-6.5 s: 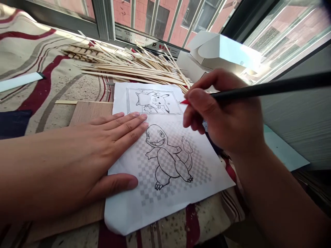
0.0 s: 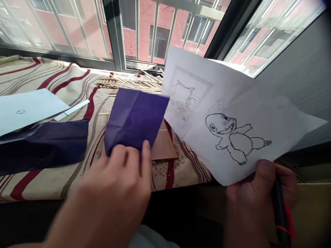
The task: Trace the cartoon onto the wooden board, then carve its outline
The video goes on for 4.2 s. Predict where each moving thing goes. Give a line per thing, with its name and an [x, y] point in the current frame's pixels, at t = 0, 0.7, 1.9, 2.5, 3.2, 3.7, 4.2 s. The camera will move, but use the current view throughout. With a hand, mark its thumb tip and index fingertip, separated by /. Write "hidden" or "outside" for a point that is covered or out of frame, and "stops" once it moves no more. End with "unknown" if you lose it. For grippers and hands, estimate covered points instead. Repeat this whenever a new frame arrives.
white paper with cartoon drawings: [228, 114] [232, 113] [226, 115] [223, 113] [221, 113] [180, 126] [147, 129]
black and red pen: [280, 210] [282, 211] [280, 211] [279, 213] [279, 213] [215, 189] [162, 175]
purple carbon paper sheet: hidden [149, 145] hidden [129, 144] [135, 143] [98, 136] [84, 136]
right hand: [260, 162]/[264, 171] [264, 165]/[269, 173] [266, 161]/[267, 170] [265, 161]/[265, 170] [264, 160]/[264, 170] [194, 163]/[193, 166] [152, 162]/[154, 167]

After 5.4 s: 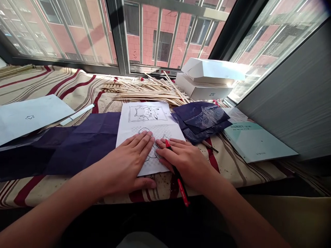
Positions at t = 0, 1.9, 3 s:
white paper with cartoon drawings: [149, 132] hidden [155, 127]
black and red pen: [177, 172] hidden [185, 171]
purple carbon paper sheet: [87, 141] [144, 128] hidden
left hand: [154, 182]/[154, 140] [144, 158]/[153, 146] [156, 183]/[156, 162]

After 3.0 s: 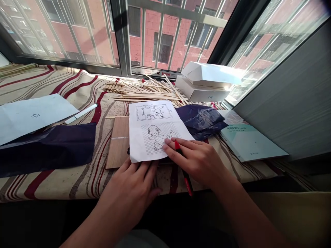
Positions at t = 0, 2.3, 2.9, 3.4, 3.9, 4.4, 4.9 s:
white paper with cartoon drawings: [156, 127] [143, 129] [145, 128] [145, 128] [145, 128] [145, 128] [148, 131]
black and red pen: [184, 167] [169, 179] [194, 133] [210, 124] [201, 131] [189, 140] [189, 140]
bunch of worn dark carbon paper: [201, 121] [201, 121] [198, 116] [210, 112] [220, 117] [206, 116] [206, 116]
right hand: [172, 150]/[164, 148] [157, 163]/[149, 154] [196, 129]/[187, 119] [216, 114]/[213, 114] [199, 126]/[190, 118] [210, 140]/[205, 144] [204, 129]/[196, 125]

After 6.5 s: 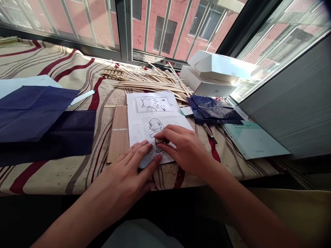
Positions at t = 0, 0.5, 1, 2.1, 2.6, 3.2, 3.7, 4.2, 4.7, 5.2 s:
white paper with cartoon drawings: [156, 124] [158, 124] [157, 123] [163, 126] [160, 125] stops
small gray eraser: [160, 141] [158, 148] [166, 157] [162, 148] [173, 128] [165, 129] [156, 139] [157, 126] [154, 136] [156, 119]
left hand: [150, 178]/[160, 158] [148, 177]/[163, 160] [144, 177]/[166, 164] [150, 177]/[162, 158] [151, 178]/[162, 160] [150, 177]/[165, 156] stops
right hand: [159, 145]/[156, 144] [157, 150]/[156, 151] [163, 155]/[159, 154] [160, 144]/[158, 146] [168, 136]/[166, 137] [163, 134]/[161, 135] [156, 134]/[154, 136] [156, 133]/[154, 134] [154, 130]/[152, 131] [155, 123]/[153, 124]

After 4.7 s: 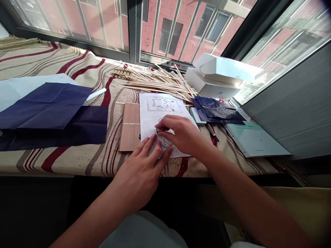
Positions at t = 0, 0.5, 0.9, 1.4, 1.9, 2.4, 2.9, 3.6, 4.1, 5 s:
small gray eraser: [160, 130] [162, 115] [163, 110] [163, 113] [167, 126] [171, 128] [173, 121] [168, 125] [171, 143] [175, 135]
right hand: [160, 125]/[158, 125] [161, 118]/[159, 119] [162, 116]/[160, 116] [163, 117]/[163, 118] [165, 123]/[164, 123] [168, 126]/[167, 125] [171, 124]/[170, 124] [167, 131]/[166, 131] [172, 137]/[170, 140] [174, 136]/[173, 139]

